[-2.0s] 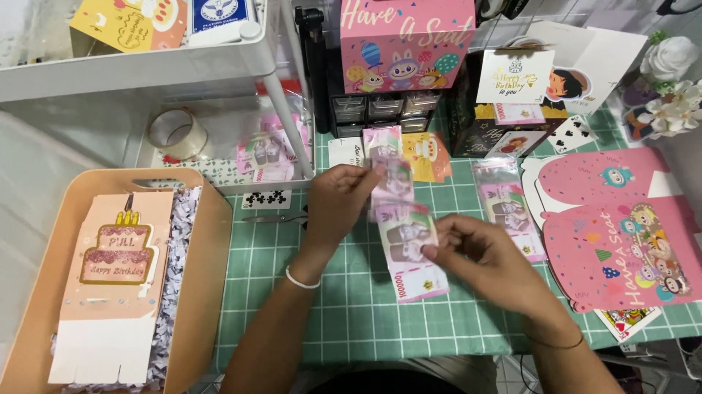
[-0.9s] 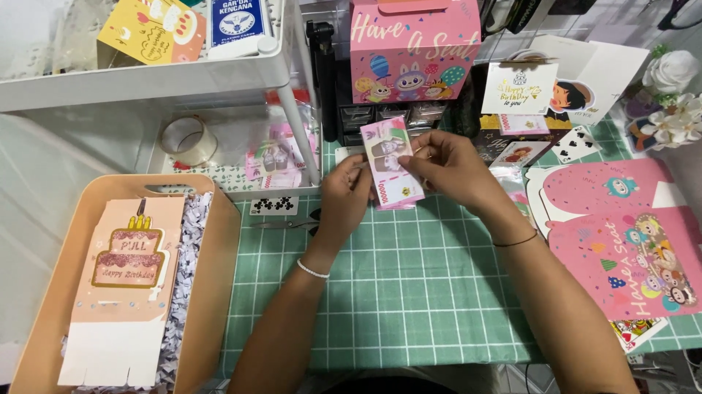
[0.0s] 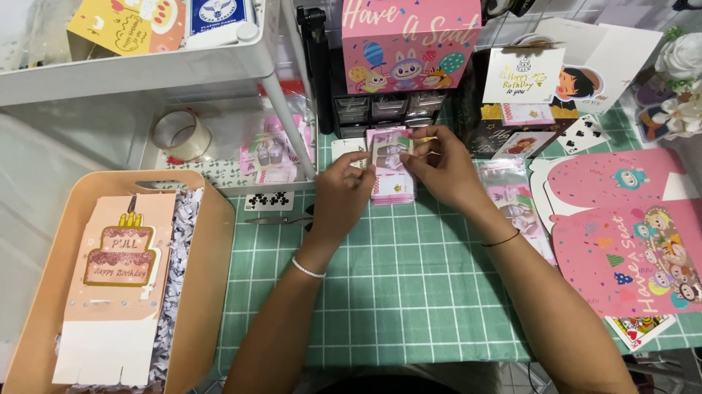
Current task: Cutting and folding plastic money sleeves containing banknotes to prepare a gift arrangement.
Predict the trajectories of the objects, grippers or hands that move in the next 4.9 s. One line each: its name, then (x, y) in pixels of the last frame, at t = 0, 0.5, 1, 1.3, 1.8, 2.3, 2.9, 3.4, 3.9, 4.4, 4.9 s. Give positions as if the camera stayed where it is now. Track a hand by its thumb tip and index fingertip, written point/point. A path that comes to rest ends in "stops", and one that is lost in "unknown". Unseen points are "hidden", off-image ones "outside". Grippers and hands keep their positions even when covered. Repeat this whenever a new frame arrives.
left hand: (369, 171)/(369, 158) (377, 170)/(370, 155) (375, 176)/(368, 154) (373, 175)/(368, 154) (375, 183)/(376, 165) (394, 201)/(379, 170) stops
right hand: (406, 161)/(414, 139) (398, 163)/(400, 152) (406, 163)/(413, 141) (409, 165)/(415, 136) (406, 173)/(406, 154) (404, 176)/(408, 150) (402, 175)/(405, 150) (386, 168)/(393, 150) (388, 171)/(394, 158) (390, 171)/(396, 158) (403, 160)/(405, 146)

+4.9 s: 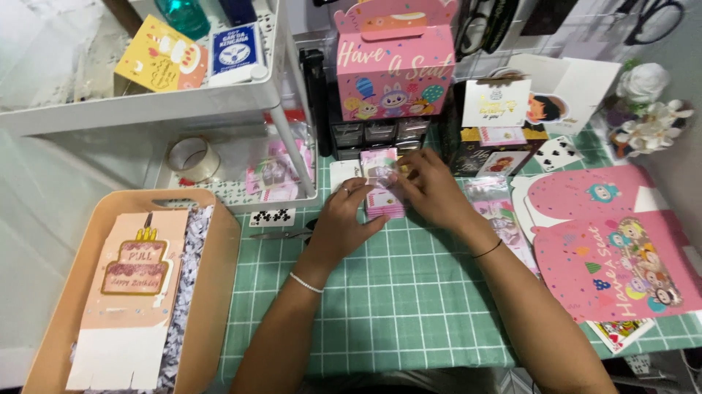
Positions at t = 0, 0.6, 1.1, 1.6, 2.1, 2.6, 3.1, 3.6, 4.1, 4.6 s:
pink banknote in clear sleeve: (501, 224) (501, 224) (502, 228) (501, 229) (498, 228) (503, 222) (442, 203) (399, 212) (403, 228) (430, 275)
left hand: (387, 218)/(376, 187) (385, 218)/(376, 185) (385, 219)/(387, 198) (385, 217)/(385, 194) (383, 217)/(374, 183) (391, 215)/(379, 175) (403, 216)/(393, 188) (394, 204)/(389, 189) (379, 197)/(379, 189) (286, 169)/(216, 149)
right hand: (394, 177)/(396, 165) (488, 211)/(510, 191) (490, 211)/(509, 192) (508, 203)/(509, 193) (518, 195)/(511, 186) (519, 190)/(517, 179) (456, 177)/(456, 160) (417, 199)/(418, 179) (429, 211)/(420, 198) (431, 245)/(424, 235)

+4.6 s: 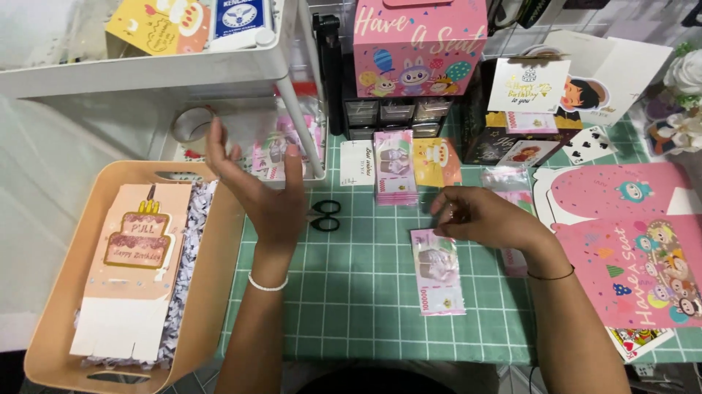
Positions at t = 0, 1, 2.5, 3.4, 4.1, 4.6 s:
black-handled scissors: (310, 217) (310, 217) (308, 224) (324, 210) (301, 208) (297, 205)
left hand: (291, 147)/(217, 122) (280, 198)/(274, 189) (275, 208)/(273, 201) (286, 208)/(274, 200) stops
right hand: (440, 236)/(434, 225) (450, 227)/(446, 205) (338, 236)/(338, 222) (363, 224)/(383, 216) (345, 218)/(363, 212) (343, 218)/(360, 210)

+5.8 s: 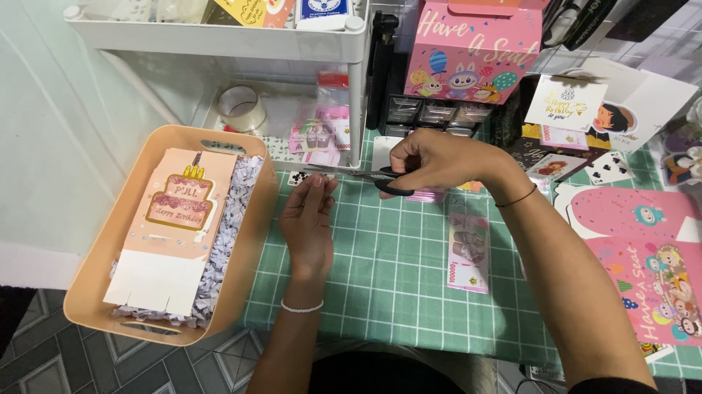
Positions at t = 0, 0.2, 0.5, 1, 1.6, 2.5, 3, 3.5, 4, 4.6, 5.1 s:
black-handled scissors: (361, 174) (361, 173) (360, 173) (360, 173) (361, 173) (362, 173) (364, 176) (366, 203) (339, 207) (346, 205) (346, 205)
small piece of clear tape: hidden hidden hidden hidden hidden hidden hidden hidden (330, 206) (368, 186) (411, 181)
left hand: (317, 183)/(319, 176) (316, 183)/(318, 176) (316, 183)/(318, 175) (317, 183)/(318, 177) (317, 184)/(319, 176) (316, 183)/(316, 176) (312, 188)/(310, 183) (299, 201)/(298, 194) (307, 200)/(312, 190) (355, 192)/(359, 183) (394, 188)/(378, 164)
right hand: (388, 194)/(406, 192) (389, 195)/(408, 193) (389, 193)/(409, 191) (391, 194)/(410, 192) (391, 192)/(408, 192) (392, 192)/(409, 193) (388, 198)/(403, 200) (370, 220)/(376, 222) (354, 219)/(358, 210) (371, 188)/(368, 173) (426, 181)/(425, 182)

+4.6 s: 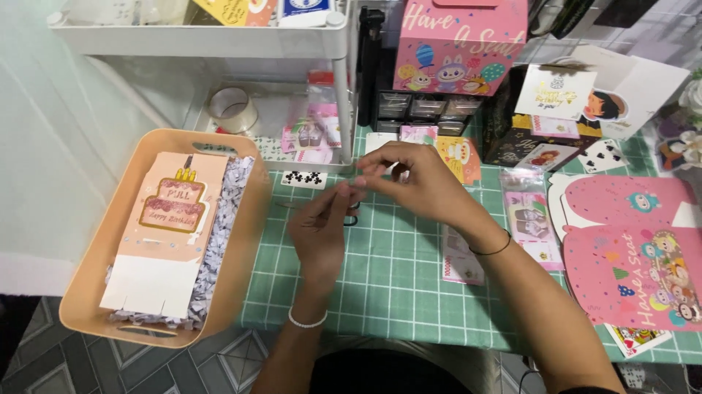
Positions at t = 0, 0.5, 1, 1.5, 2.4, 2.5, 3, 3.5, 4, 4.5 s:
pink banknote in clear sleeve: (462, 252) (462, 252) (472, 243) (472, 231) (463, 246) (469, 232) (443, 184) (431, 177) (439, 176) (431, 177)
small piece of clear tape: (356, 183) (400, 176) (486, 107) (527, 97) (528, 97) (532, 93) (491, 111) (442, 122) (431, 133) hidden
left hand: (344, 190)/(348, 180) (384, 184)/(367, 161) (465, 253)/(446, 221) (461, 239)/(452, 200) (474, 226)/(481, 214) (493, 219)/(488, 208) (449, 173)/(442, 178) (442, 169)/(437, 147) (445, 173)/(438, 166) (437, 168)/(434, 164)
right hand: (359, 184)/(356, 170) (414, 176)/(413, 176) (499, 103)/(500, 106) (534, 92)/(539, 91) (534, 102)/(543, 93) (533, 107)/(546, 88) (501, 113)/(516, 64) (444, 120)/(467, 57) (442, 136)/(453, 71) (445, 133)/(444, 77)

